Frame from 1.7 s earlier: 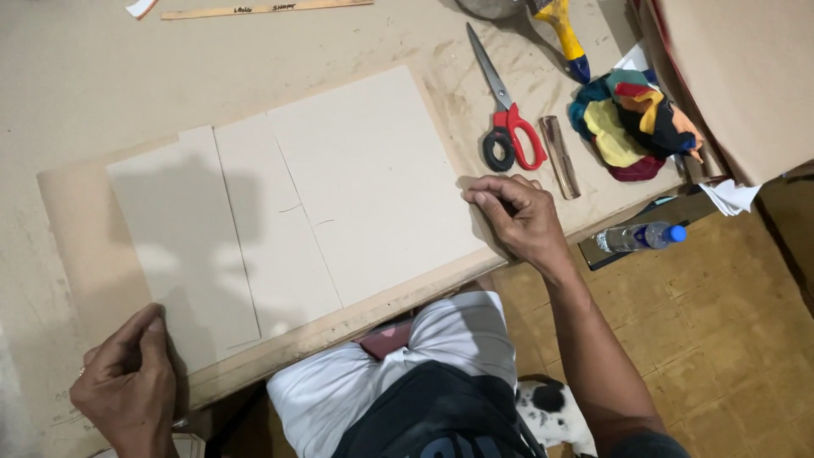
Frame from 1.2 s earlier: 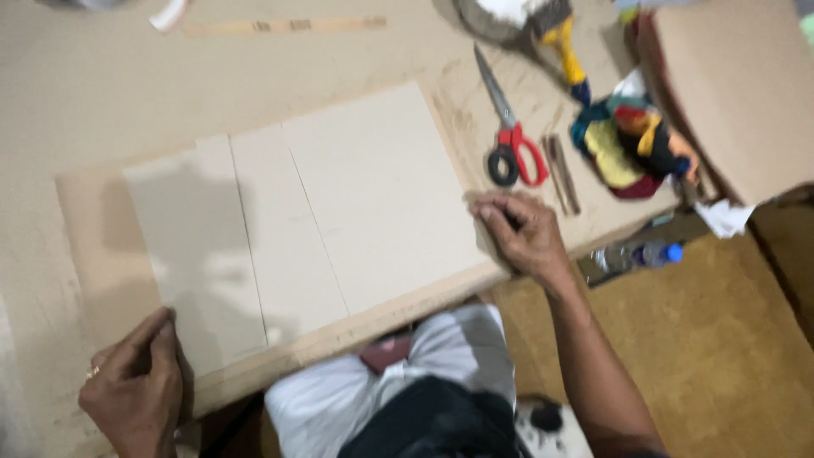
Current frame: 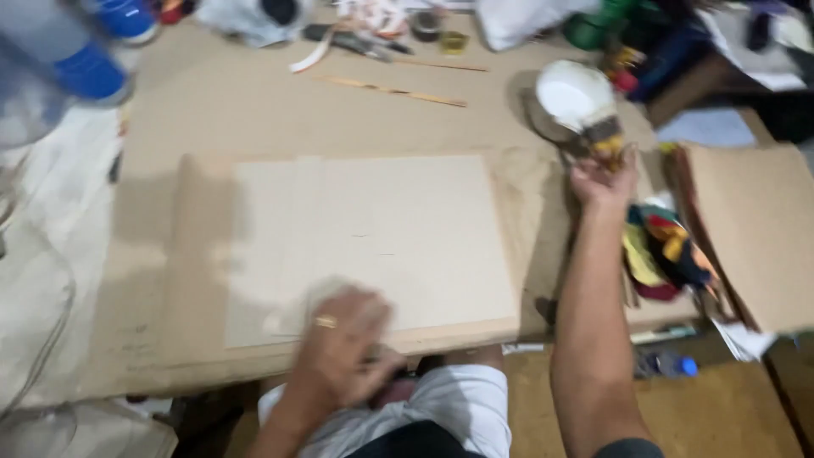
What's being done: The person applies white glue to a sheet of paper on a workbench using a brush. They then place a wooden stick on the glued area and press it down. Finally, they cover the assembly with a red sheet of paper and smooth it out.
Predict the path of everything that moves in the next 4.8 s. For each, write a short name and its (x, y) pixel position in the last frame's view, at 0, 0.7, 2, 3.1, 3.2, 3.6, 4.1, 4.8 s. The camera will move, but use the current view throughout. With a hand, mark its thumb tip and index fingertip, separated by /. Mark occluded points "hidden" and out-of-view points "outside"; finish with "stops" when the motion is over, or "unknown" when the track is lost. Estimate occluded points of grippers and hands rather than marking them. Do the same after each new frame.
yellow and blue glue brush: (609, 150) (612, 66) (594, 131) (379, 152) (383, 139) (378, 186) (410, 201) (438, 258)
left hand: (394, 349)/(385, 316) (409, 361)/(405, 324) (388, 339)/(403, 318) (393, 326)/(403, 315) (392, 327)/(402, 316) (392, 327)/(402, 315) (393, 330)/(404, 316) (393, 334)/(408, 318)
right hand: (628, 145)/(615, 151) (593, 68)/(615, 80) (608, 123)/(595, 109) (385, 169)/(382, 165) (384, 156)/(383, 143) (385, 202)/(388, 204) (412, 207)/(406, 209) (448, 260)/(432, 239)

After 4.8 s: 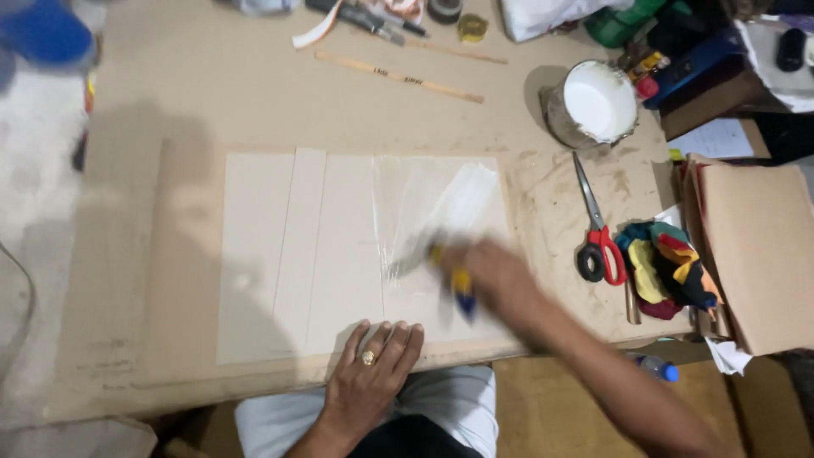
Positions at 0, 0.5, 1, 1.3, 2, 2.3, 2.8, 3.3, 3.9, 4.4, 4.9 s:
yellow and blue glue brush: (457, 274) (490, 215) (436, 248) (444, 128) (431, 303) (423, 314) (450, 239) (641, 179) (614, 93) (618, 120) (509, 215)
left hand: (401, 347)/(418, 331) (399, 348)/(417, 332) (401, 349)/(419, 330) (399, 348)/(416, 331) (413, 385)/(414, 344) (358, 247)/(373, 240) (367, 207)/(388, 209) (352, 221)/(378, 213) (359, 224)/(380, 215) (359, 214)/(377, 212) (363, 216)/(379, 213)
right hand: (460, 269)/(446, 247) (478, 214)/(467, 222) (441, 242)/(432, 239) (440, 157)/(440, 144) (418, 300)/(409, 286) (415, 321)/(406, 309) (437, 265)/(432, 248) (642, 185)/(636, 175) (626, 80)/(627, 87) (626, 106)/(626, 107) (486, 230)/(488, 215)

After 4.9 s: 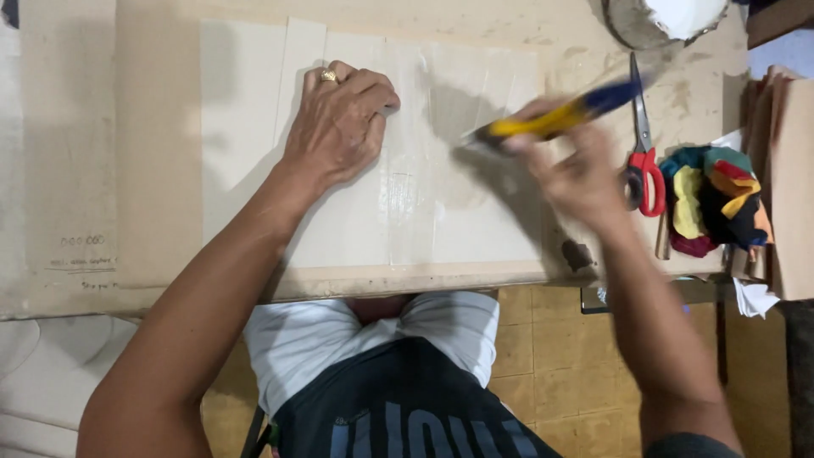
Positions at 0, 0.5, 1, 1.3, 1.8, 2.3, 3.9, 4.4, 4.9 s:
yellow and blue glue brush: (549, 122) (501, 120) (542, 107) (511, 224) (540, 214) (601, 36) (616, 225) (514, 283) (542, 253)
left hand: (370, 117)/(390, 115) (374, 115)/(389, 115) (382, 120)/(391, 114) (399, 147)/(394, 113) (403, 163)/(395, 110) (407, 183)/(395, 109) (409, 186)/(401, 99) (405, 185)/(395, 100) (409, 184)/(396, 104)
right hand: (519, 139)/(524, 121) (479, 141)/(480, 130) (522, 128)/(518, 122) (481, 231)/(478, 221) (522, 216)/(518, 204) (568, 50)/(570, 34) (583, 240)/(592, 231) (498, 276)/(486, 267) (527, 249)/(533, 260)

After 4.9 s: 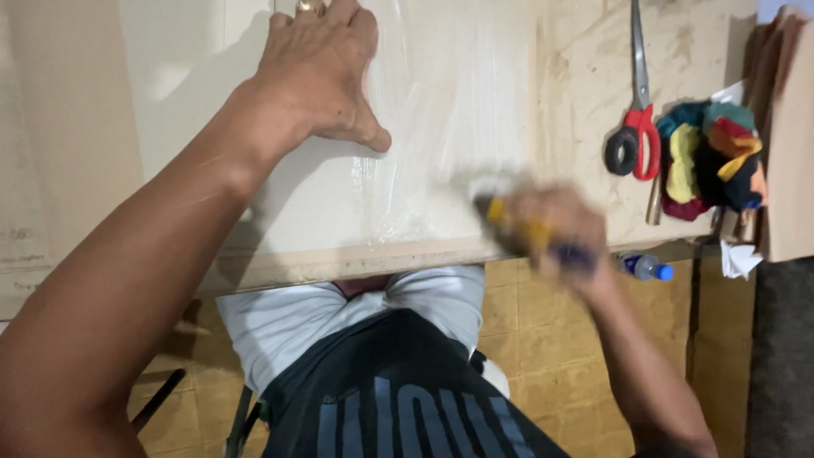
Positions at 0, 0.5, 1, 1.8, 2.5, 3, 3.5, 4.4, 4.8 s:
yellow and blue glue brush: (528, 229) (549, 262) (463, 244) outside (486, 57) outside outside (610, 232) (562, 209)
left hand: (382, 154)/(364, 58) (379, 155)/(361, 51) (389, 154)/(370, 45) (384, 159)/(362, 74) (388, 156)/(368, 73) (380, 156)/(367, 75) (378, 159)/(368, 68) (378, 158)/(364, 63) (384, 158)/(362, 64)
right hand: (512, 225)/(519, 236) (513, 262)/(512, 245) (480, 246)/(457, 234) outside (471, 54)/(474, 39) outside outside (571, 243)/(572, 222) (533, 224)/(536, 206)

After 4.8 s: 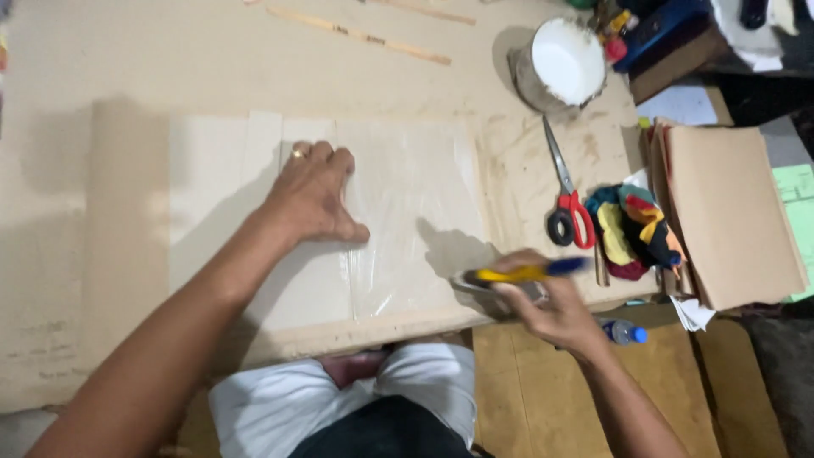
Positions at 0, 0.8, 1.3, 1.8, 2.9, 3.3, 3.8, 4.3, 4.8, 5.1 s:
yellow and blue glue brush: (515, 274) (475, 298) (602, 67) (613, 68) (319, 217) (259, 122) (193, 269) (413, 83) (463, 233) (441, 215)
narrow cardboard strip: (259, 172) (259, 172) (259, 172) (256, 222) (232, 277) (230, 271) (232, 273) (130, 206) (307, 254) (295, 253)
left hand: (366, 244)/(346, 176) (371, 239)/(353, 168) (267, 330)/(203, 297) (252, 332)/(224, 306) (207, 369)/(235, 377) (212, 372)/(242, 379) (215, 375)/(245, 386) outside (285, 140)/(285, 137) (316, 325)/(295, 304)
right hand: (494, 288)/(494, 273) (480, 301)/(470, 281) (605, 50)/(610, 57) (606, 40)/(618, 61) (293, 247)/(293, 217) (255, 148)/(251, 127) (208, 261)/(244, 294) (385, 93)/(399, 76) (443, 249)/(446, 229) (411, 239)/(416, 214)

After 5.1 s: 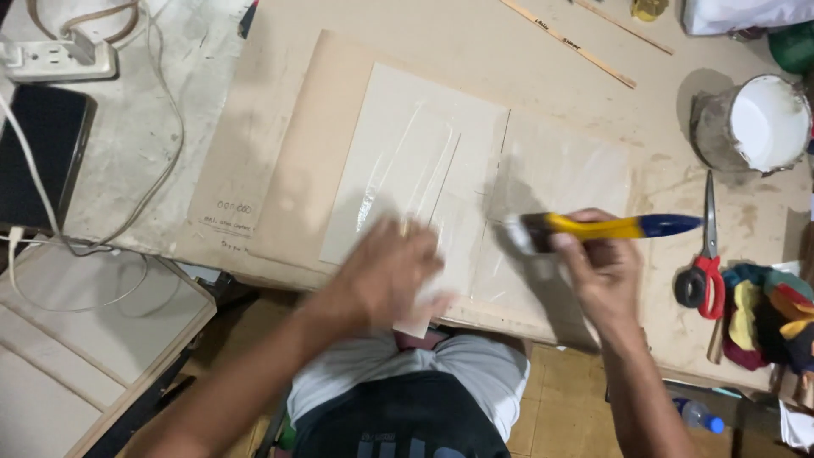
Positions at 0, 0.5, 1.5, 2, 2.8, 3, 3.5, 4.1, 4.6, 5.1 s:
yellow and blue glue brush: (595, 229) (510, 96) outside (813, 113) outside (789, 171) (412, 180) (426, 177) (435, 60) (428, 42)
narrow cardboard strip: (448, 216) (445, 216) (447, 202) (368, 182) (261, 146) stops
left hand: (445, 286)/(428, 261) (441, 319)/(420, 293) (437, 274)/(442, 239) (370, 235)/(349, 214) (328, 255)/(304, 244) (398, 324)/(395, 272) (401, 307)/(415, 274) (395, 281)/(408, 269) (388, 284)/(403, 272) (389, 288)/(407, 274)
right hand: (554, 241)/(568, 220) (497, 117)/(498, 106) outside (783, 118)/(800, 122) outside (747, 182)/(741, 183) (414, 175)/(402, 173) (418, 181)/(413, 179) (435, 97)/(432, 73) (415, 73)/(413, 57)

